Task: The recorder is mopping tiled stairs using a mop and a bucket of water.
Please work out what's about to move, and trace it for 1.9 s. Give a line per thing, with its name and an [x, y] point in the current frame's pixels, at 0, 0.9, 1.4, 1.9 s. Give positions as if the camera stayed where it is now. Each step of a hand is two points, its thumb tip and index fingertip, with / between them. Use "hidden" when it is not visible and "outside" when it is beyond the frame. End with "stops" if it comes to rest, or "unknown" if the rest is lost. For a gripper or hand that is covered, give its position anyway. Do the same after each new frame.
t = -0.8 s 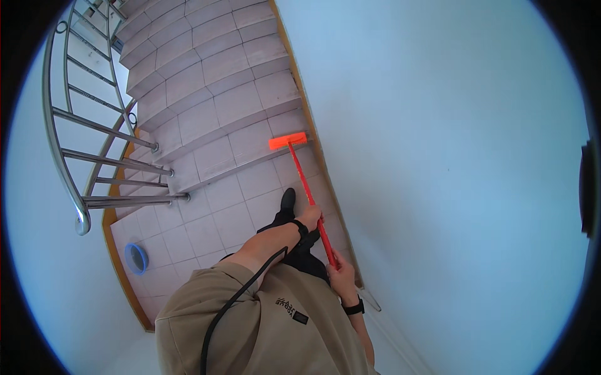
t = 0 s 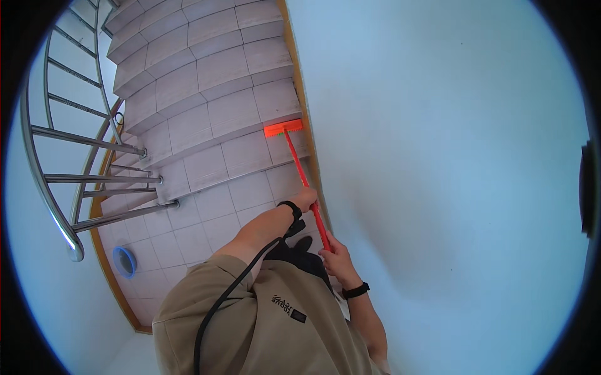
orange mop with red handle: [302, 175] [301, 200] [291, 195] [302, 200]
left hand: [315, 195]/[318, 197] [309, 217]/[310, 221] [274, 210]/[276, 211] unknown
right hand: [320, 254]/[326, 231] [310, 264]/[310, 240] [295, 250]/[296, 232] [310, 249]/[310, 251]

